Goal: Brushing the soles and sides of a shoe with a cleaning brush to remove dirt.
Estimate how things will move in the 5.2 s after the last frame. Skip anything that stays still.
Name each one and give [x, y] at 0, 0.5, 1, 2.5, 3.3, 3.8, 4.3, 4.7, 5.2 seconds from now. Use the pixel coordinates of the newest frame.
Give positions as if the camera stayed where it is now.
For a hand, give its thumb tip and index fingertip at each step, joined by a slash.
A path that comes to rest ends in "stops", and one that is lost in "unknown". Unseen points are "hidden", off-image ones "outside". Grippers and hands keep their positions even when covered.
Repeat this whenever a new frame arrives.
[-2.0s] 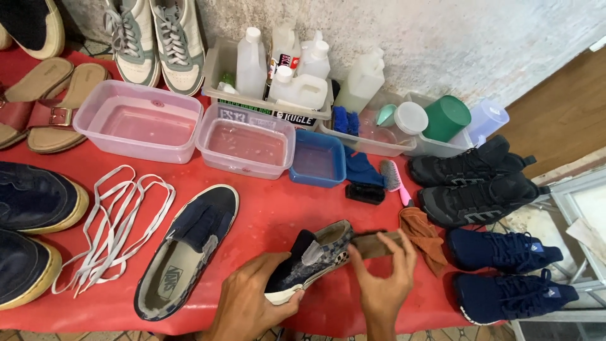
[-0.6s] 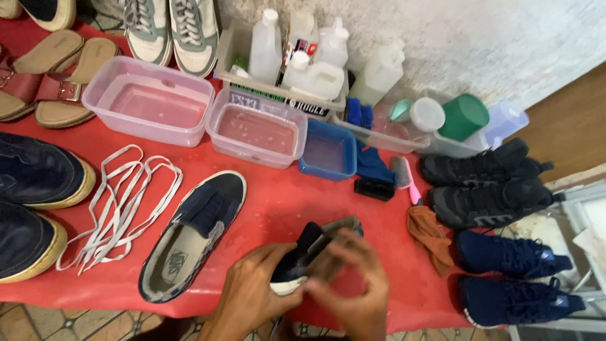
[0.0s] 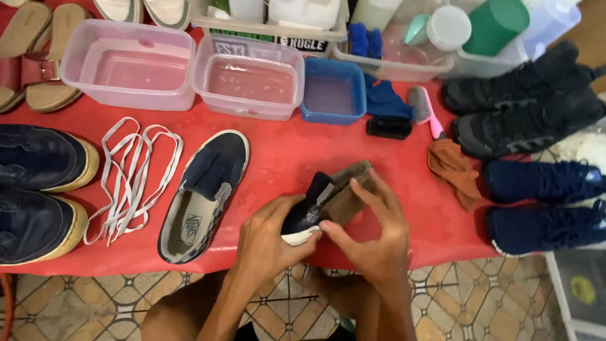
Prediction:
wooden brush with black bristles: [347, 200] [366, 199] [337, 215] [360, 201] [367, 197] [371, 195] [388, 189] [406, 183] [387, 182]
right hand: [324, 223]/[354, 182] [336, 208]/[376, 182] [312, 245]/[339, 198] [338, 217]/[368, 184] [342, 213]/[375, 180] [345, 211]/[379, 180] [362, 199]/[393, 174] [381, 189]/[412, 170] [372, 192]/[395, 167]

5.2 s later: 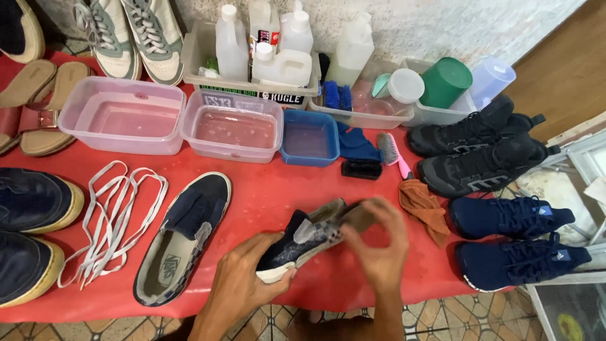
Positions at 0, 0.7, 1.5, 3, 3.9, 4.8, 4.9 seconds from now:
wooden brush with black bristles: [358, 218] [349, 227] [346, 225] [297, 250] [327, 234] [304, 250] [316, 241]
left hand: [290, 270]/[282, 237] [289, 274]/[283, 239] [289, 270]/[282, 235] [287, 272]/[283, 232] [295, 272]/[287, 234] [292, 275]/[291, 236] [288, 285]/[290, 238]
right hand: [345, 228]/[363, 204] [336, 240]/[353, 213] [331, 234]/[349, 214] [280, 266]/[299, 236] [305, 248]/[328, 220] [279, 277]/[299, 239] [296, 260]/[316, 229]

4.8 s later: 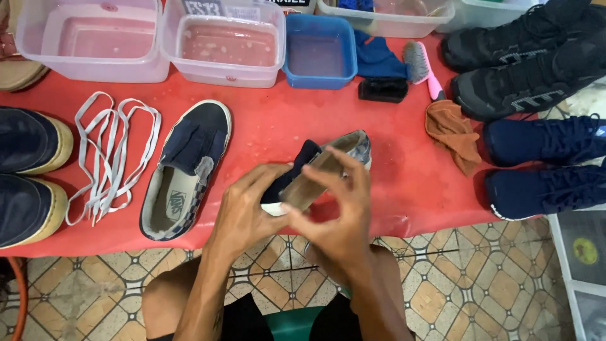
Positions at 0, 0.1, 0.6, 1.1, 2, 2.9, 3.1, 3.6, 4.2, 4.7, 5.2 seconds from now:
navy checkered slip-on shoe: [308, 166] [305, 174] [291, 131] [290, 118] [289, 118] [293, 125] stops
wooden brush with black bristles: [312, 180] [326, 169] [316, 121] [292, 130] [288, 137] [344, 116] [353, 108] [330, 121] [325, 130] [357, 115] [337, 128]
left hand: [301, 206]/[297, 165] [298, 216]/[297, 168] [286, 166]/[281, 123] [287, 161]/[278, 118] [284, 161]/[278, 121] [285, 159]/[278, 124] [286, 155]/[277, 119] [286, 157]/[278, 122] [285, 160]/[277, 123] [288, 164]/[280, 124] [284, 157]/[276, 118]
right hand: [286, 209]/[305, 167] [304, 191]/[325, 155] [289, 146]/[314, 107] [268, 162]/[282, 119] [265, 162]/[286, 125] [316, 132]/[344, 108] [326, 124]/[356, 101] [307, 146]/[333, 111] [302, 154]/[325, 118] [336, 127]/[362, 105] [313, 142]/[337, 112]

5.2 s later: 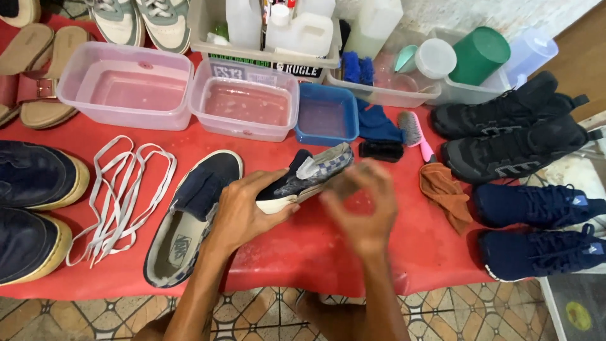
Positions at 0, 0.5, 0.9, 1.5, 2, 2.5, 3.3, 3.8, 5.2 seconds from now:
wooden brush with black bristles: [346, 184] [362, 173] [314, 191] [300, 198] [335, 176] [322, 191] [324, 183] [354, 169] [392, 191]
left hand: [295, 207]/[291, 171] [295, 207]/[289, 170] [295, 208]/[290, 171] [297, 221]/[290, 176] [297, 214]/[293, 174] [294, 211]/[290, 172] [294, 215]/[293, 176] [295, 214]/[293, 176] [297, 209]/[292, 173]
right hand: [323, 194]/[347, 169] [330, 185]/[355, 167] [288, 212]/[313, 181] [277, 223]/[299, 188] [310, 190]/[340, 168] [299, 212]/[322, 180] [298, 205]/[321, 177] [328, 183]/[355, 162] [440, 189]/[445, 186]

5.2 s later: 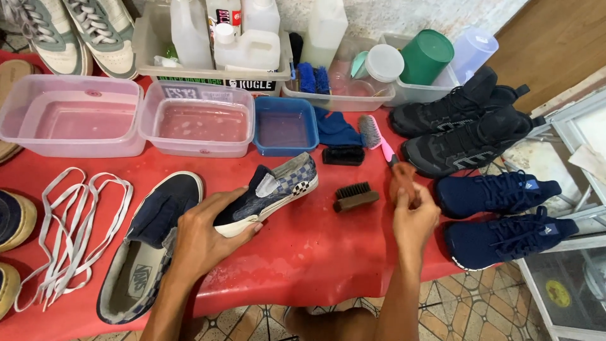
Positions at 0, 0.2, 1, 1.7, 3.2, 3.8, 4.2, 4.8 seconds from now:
orange cloth: [403, 184] [388, 174] [297, 167] [281, 180] [239, 188] [233, 197] [242, 189] [295, 180]
left hand: [257, 227]/[248, 191] [257, 228]/[248, 191] [255, 227]/[247, 190] [253, 225]/[245, 189] [247, 230]/[238, 208] [248, 233]/[242, 200] [251, 230]/[243, 197] [253, 233]/[245, 192]
right hand: [401, 189]/[405, 185] [408, 177]/[407, 171] [304, 189]/[293, 171] [297, 195]/[284, 182] [275, 229]/[246, 220] [249, 222]/[237, 213] [265, 217]/[247, 207] [326, 188]/[307, 182]

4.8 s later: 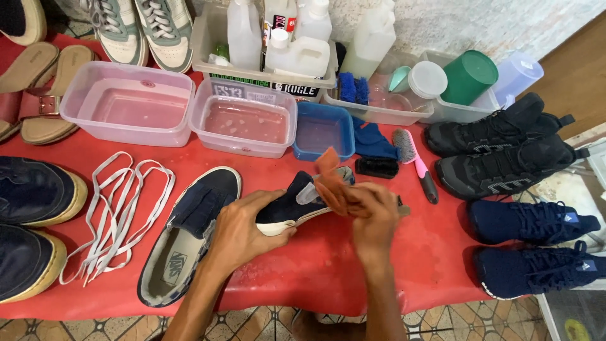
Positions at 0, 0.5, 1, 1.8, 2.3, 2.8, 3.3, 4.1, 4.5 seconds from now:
orange cloth: [339, 187] [337, 189] [386, 196] [333, 188] [331, 191] [326, 191] [338, 192] [286, 220] [458, 202]
right hand: [365, 198]/[347, 190] [341, 211]/[354, 170] [412, 224]/[390, 193] [347, 196]/[333, 186] [336, 197]/[314, 190] [343, 200]/[319, 191] [361, 206]/[344, 188] [306, 232]/[287, 215] [462, 207]/[477, 190]

